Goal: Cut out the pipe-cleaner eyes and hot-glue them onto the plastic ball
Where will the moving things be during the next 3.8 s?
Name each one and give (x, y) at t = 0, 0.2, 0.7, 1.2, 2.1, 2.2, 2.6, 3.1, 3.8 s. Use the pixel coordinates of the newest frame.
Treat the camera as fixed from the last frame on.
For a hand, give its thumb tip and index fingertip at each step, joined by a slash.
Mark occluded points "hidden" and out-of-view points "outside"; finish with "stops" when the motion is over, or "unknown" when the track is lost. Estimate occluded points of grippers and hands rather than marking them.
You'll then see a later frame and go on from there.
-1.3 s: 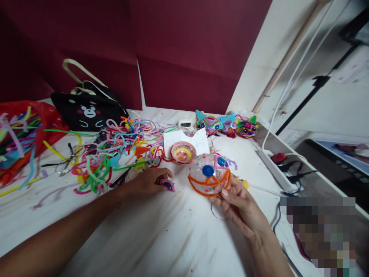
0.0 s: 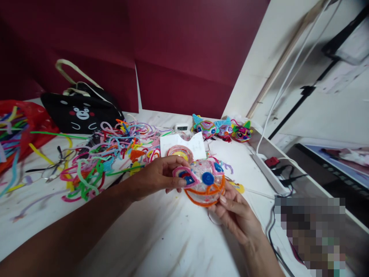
pink and blue pipe-cleaner eye: (186, 177) (186, 176) (184, 176) (185, 176) (184, 177) (184, 177) (183, 175) (185, 176) (191, 183)
left hand: (190, 184)/(189, 172) (189, 183)/(188, 171) (190, 183)/(181, 171) (191, 184)/(180, 172) (193, 183)/(185, 176) (192, 183)/(184, 175) (189, 182)/(182, 172) (189, 182)/(183, 169) (194, 189)/(187, 175)
right hand: (218, 196)/(214, 171) (218, 198)/(215, 173) (217, 197)/(213, 174) (216, 197)/(212, 174) (215, 197)/(213, 173) (214, 196)/(211, 175) (210, 193)/(208, 173) (207, 193)/(209, 172) (198, 189)/(210, 170)

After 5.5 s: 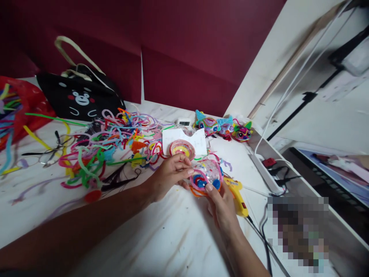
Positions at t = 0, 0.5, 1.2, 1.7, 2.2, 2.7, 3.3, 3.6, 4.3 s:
left hand: (198, 171)/(189, 166) (197, 170)/(192, 171) (194, 170)/(193, 168) (198, 180)/(193, 168) (198, 185)/(197, 171) (200, 179)/(194, 167) (194, 168)/(190, 167) (195, 171)/(191, 176) (198, 179)/(192, 176)

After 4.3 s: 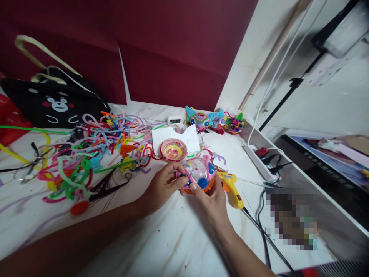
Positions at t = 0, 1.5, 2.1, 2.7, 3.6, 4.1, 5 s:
clear plastic ball with blue nose and orange mouth: (198, 175) (193, 170) (190, 165) (188, 164) (186, 159) (187, 160) (188, 162)
pink and blue pipe-cleaner eye: (184, 178) (180, 172) (176, 167) (175, 165) (174, 165) (174, 166) (176, 168)
yellow hot glue gun: (232, 189) (232, 189) (227, 180) (231, 173) (232, 188) (229, 191) (226, 191)
left hand: (188, 178)/(183, 176) (186, 171)/(178, 168) (183, 166)/(174, 162) (181, 164)/(173, 160) (180, 162)/(172, 160) (182, 166)/(173, 163) (181, 167)/(174, 165)
right hand: (192, 182)/(204, 166) (208, 178)/(212, 166) (229, 192)/(231, 191) (234, 181)/(235, 186) (222, 201)/(232, 188) (221, 204)/(232, 191) (218, 201)/(229, 190)

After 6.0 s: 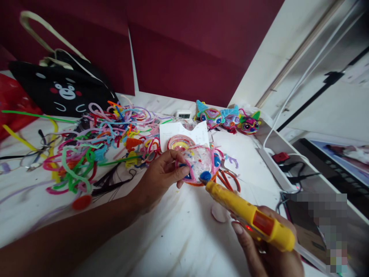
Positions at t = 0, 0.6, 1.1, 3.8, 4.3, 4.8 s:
yellow hot glue gun: (249, 215) (248, 218) (246, 218) hidden (228, 227) (258, 218)

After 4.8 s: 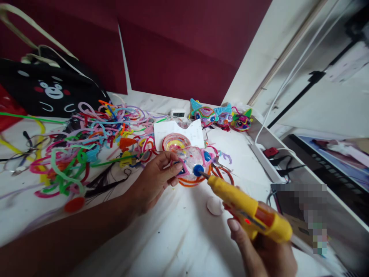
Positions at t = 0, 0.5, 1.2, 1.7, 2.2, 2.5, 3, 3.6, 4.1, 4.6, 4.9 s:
clear plastic ball with blue nose and orange mouth: (193, 165) (191, 163) (194, 164) (196, 165) (196, 166) (196, 166) (193, 165) (195, 166) (204, 171) (210, 178) (210, 178)
pink and blue pipe-cleaner eye: (179, 167) (178, 164) (181, 169) (182, 171) (183, 172) (184, 173) (181, 171) (183, 172) (185, 179) (188, 186) (188, 186)
yellow hot glue gun: (248, 208) (242, 185) (253, 222) stops
left hand: (190, 166)/(179, 162) (187, 163)/(177, 159) (188, 168)/(179, 165) (188, 169)/(179, 168) (188, 171)/(180, 169) (189, 172)/(180, 170) (186, 170)/(180, 166) (187, 170)/(180, 167) (192, 180)/(183, 177) (199, 190)/(186, 186) (199, 189)/(188, 186)
right hand: (233, 216)/(244, 205) (237, 192)/(243, 195) (197, 190)/(215, 171) (190, 179)/(209, 170) (193, 179)/(210, 170) (194, 178)/(211, 169) (188, 176)/(210, 154) (189, 178)/(210, 155) (196, 189)/(224, 162) (200, 197)/(234, 169) (200, 196)/(233, 168)

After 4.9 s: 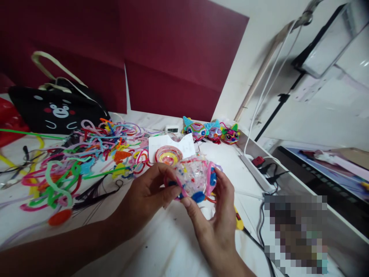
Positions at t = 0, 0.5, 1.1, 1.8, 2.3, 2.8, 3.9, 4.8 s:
left hand: (183, 187)/(174, 185) (180, 184)/(173, 179) (182, 182)/(175, 177) (181, 182)/(175, 176) (180, 182)/(175, 176) (173, 170)/(176, 176) (175, 170)/(175, 173) (175, 172)/(174, 169)
right hand: (186, 197)/(215, 170) (186, 193)/(213, 170) (184, 190)/(207, 170) (184, 191)/(208, 171) stops

